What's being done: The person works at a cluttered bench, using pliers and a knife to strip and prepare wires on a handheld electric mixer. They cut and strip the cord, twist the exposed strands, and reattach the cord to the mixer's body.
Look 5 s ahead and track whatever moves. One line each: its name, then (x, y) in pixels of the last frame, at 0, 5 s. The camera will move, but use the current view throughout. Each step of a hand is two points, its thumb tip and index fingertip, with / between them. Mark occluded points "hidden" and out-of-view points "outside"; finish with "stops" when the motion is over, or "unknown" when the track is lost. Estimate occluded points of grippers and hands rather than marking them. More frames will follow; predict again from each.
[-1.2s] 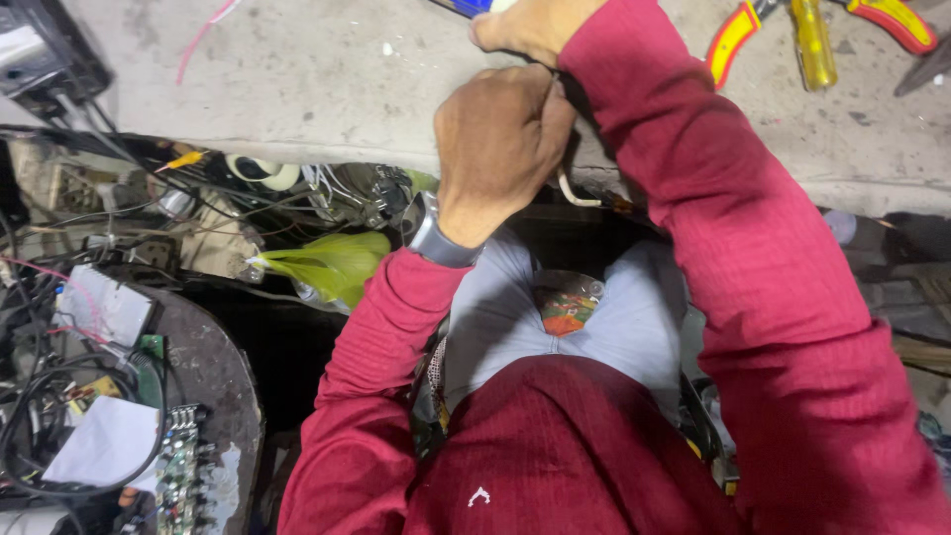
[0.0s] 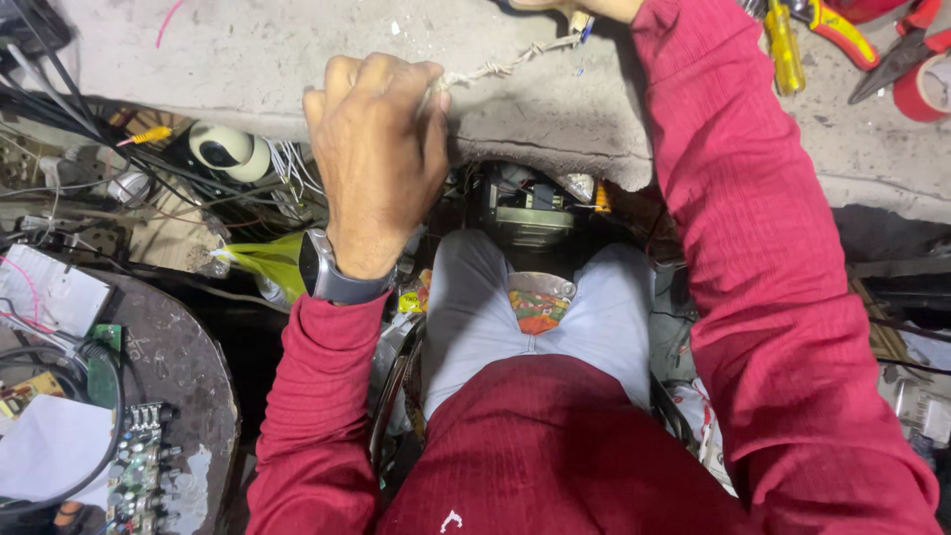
blue handheld mixer with taped body: (576, 15) (564, 46)
short white cord piece: (438, 92) (477, 187)
left hand: (459, 100)/(437, 52) (482, 161)/(479, 140)

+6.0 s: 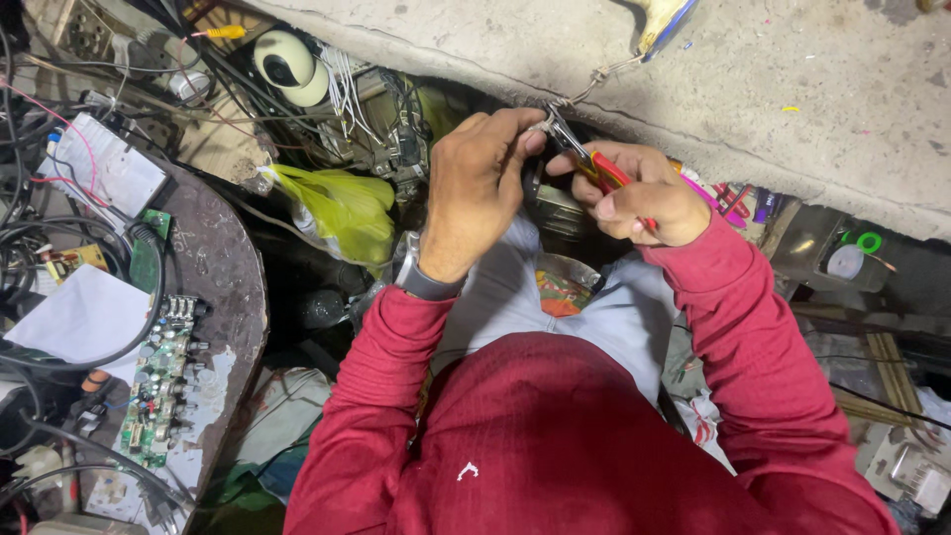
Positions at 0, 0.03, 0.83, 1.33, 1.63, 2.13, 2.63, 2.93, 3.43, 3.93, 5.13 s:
red and yellow wire stripper pliers: (594, 163) (594, 165) (665, 192) (644, 219) (656, 247) (870, 54) (901, 40) stops
short white cord piece: (532, 140) (531, 140) (588, 355) hidden hidden hidden hidden hidden hidden hidden hidden
left hand: (530, 136)/(537, 116) (527, 136)/(534, 117) (603, 344)/(646, 328) unknown
right hand: (606, 206)/(557, 169) (608, 212)/(558, 171) (699, 224)/(622, 179) (678, 264)/(605, 203) (657, 306)/(632, 207) (823, 108)/(935, 4) (642, 91)/(642, 59) (633, 88)/(637, 70) (634, 86)/(644, 72) (632, 67)/(643, 60) (647, 117)/(655, 116)

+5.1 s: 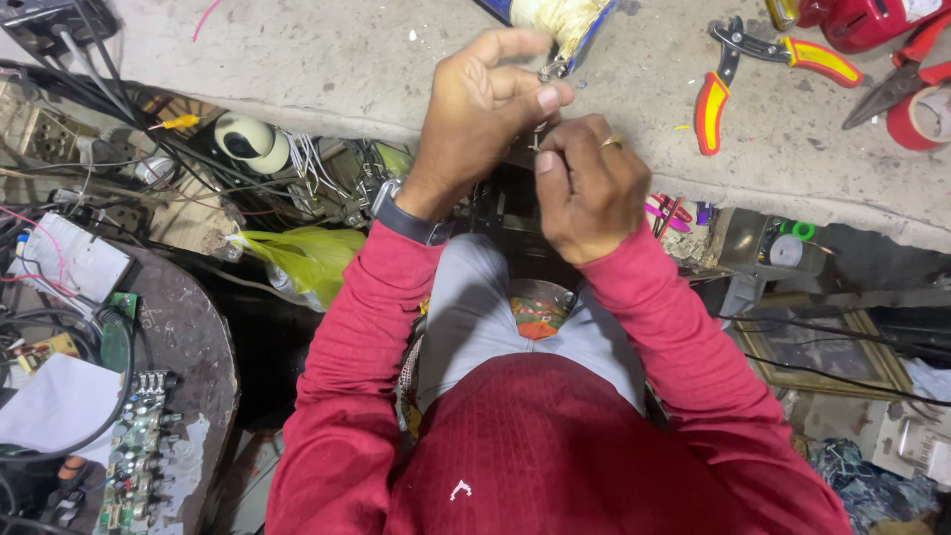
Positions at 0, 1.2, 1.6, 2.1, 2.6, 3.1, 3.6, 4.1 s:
left hand: (554, 92)/(544, 43) (558, 107)/(565, 89) (551, 108)/(560, 87) (542, 90)/(550, 75) (543, 90)/(558, 78) (542, 92)/(543, 77) (542, 85)/(544, 73) (533, 48)/(532, 44)
right hand: (555, 145)/(562, 144) (586, 101)/(600, 109) (568, 106)/(577, 105) (568, 110)/(574, 100) (555, 97)/(557, 92) (557, 89)/(558, 82) (572, 89)/(570, 89) (610, 123)/(608, 130)

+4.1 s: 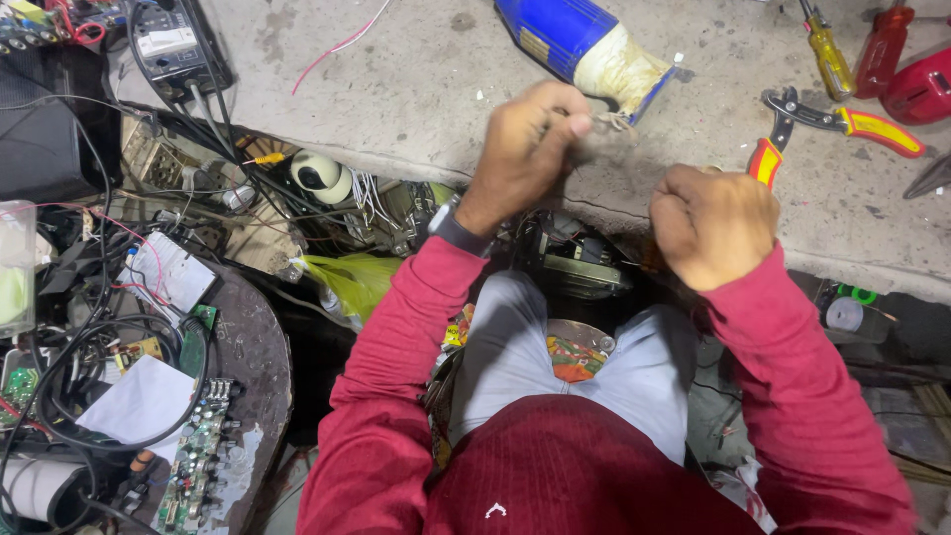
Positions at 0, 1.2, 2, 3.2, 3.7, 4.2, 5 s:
blue handheld mixer with taped body: (582, 45) (582, 45) (582, 45) (560, 33) (549, 81) stops
left hand: (594, 124)/(593, 119) (598, 133)/(599, 95) (607, 105)/(597, 97) (586, 261)/(574, 255) (591, 251)/(597, 235) (598, 240)/(598, 223) (654, 260)/(673, 225)
right hand: (665, 193)/(663, 199) (611, 147)/(626, 149) (623, 126)/(639, 136) (574, 139)/(582, 101) (683, 123)/(674, 141) (614, 234)/(625, 231) (679, 247)/(693, 249)

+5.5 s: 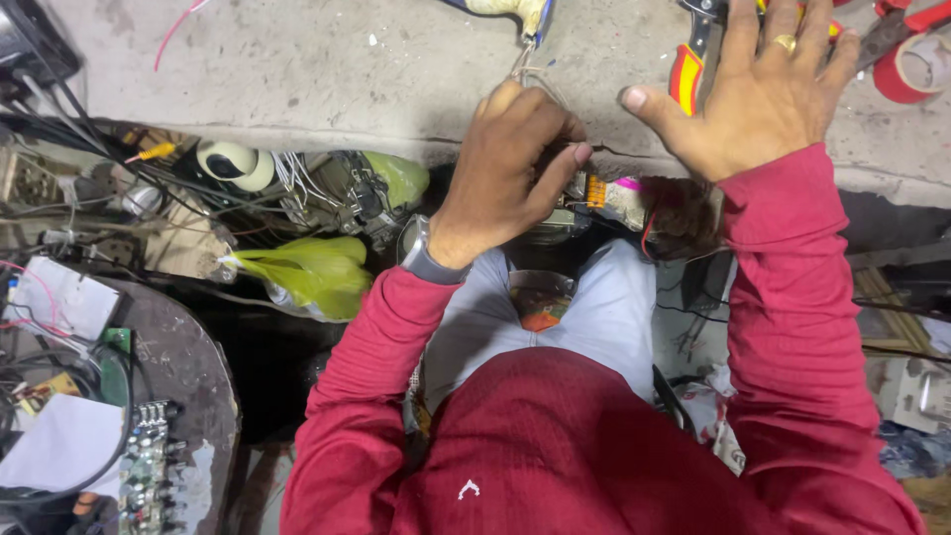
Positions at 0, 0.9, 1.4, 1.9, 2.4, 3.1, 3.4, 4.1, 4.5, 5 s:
red and yellow wire stripper pliers: (710, 45) (654, 148) (626, 172) (623, 159) (625, 152) (675, 129) (626, 177) (657, 144) (635, 154) (639, 159)
left hand: (581, 148)/(570, 138) (541, 94)/(551, 76) (556, 113)/(549, 46) (569, 104)/(576, 93) (595, 144)/(519, 123) (550, 78)/outside (575, 83)/outside (587, 93)/(577, 32) (582, 98)/(586, 79) (580, 112)/(574, 96)
right hand: (639, 103)/outside (613, 223)/(636, 103) (618, 233)/(611, 126) (614, 221)/(609, 132) (614, 226)/(594, 144) (611, 189)/(661, 81) (599, 229)/(622, 123) (610, 212)/(631, 127) (599, 226)/(624, 128) (608, 223)/(609, 144)

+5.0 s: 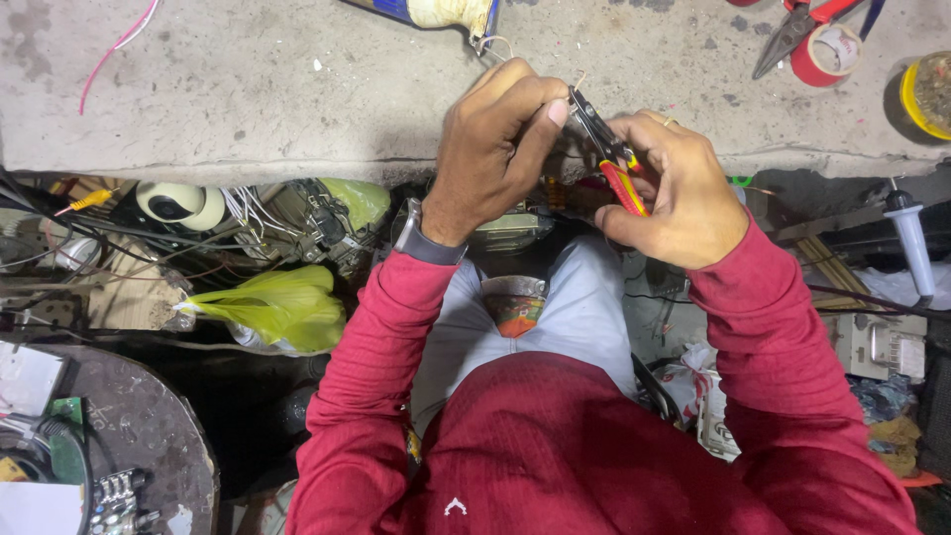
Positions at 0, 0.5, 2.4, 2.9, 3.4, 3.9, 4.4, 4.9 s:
red and yellow wire stripper pliers: (612, 155) (602, 141) hidden hidden (700, 44) (700, 44) (700, 44) hidden
long off-white cord with red and green wires: hidden hidden hidden hidden (312, 344) (346, 391) (363, 407) (386, 304)
left hand: (567, 112)/(559, 97) (572, 110)/(514, 113) (213, 314)/(224, 327) (213, 335)/(222, 347) (328, 326)/(340, 334) (299, 354)/(322, 338) (320, 346)/(307, 338) (400, 282)/(423, 292)
right hand: (601, 218)/(593, 141) (601, 212)/(568, 136) unknown

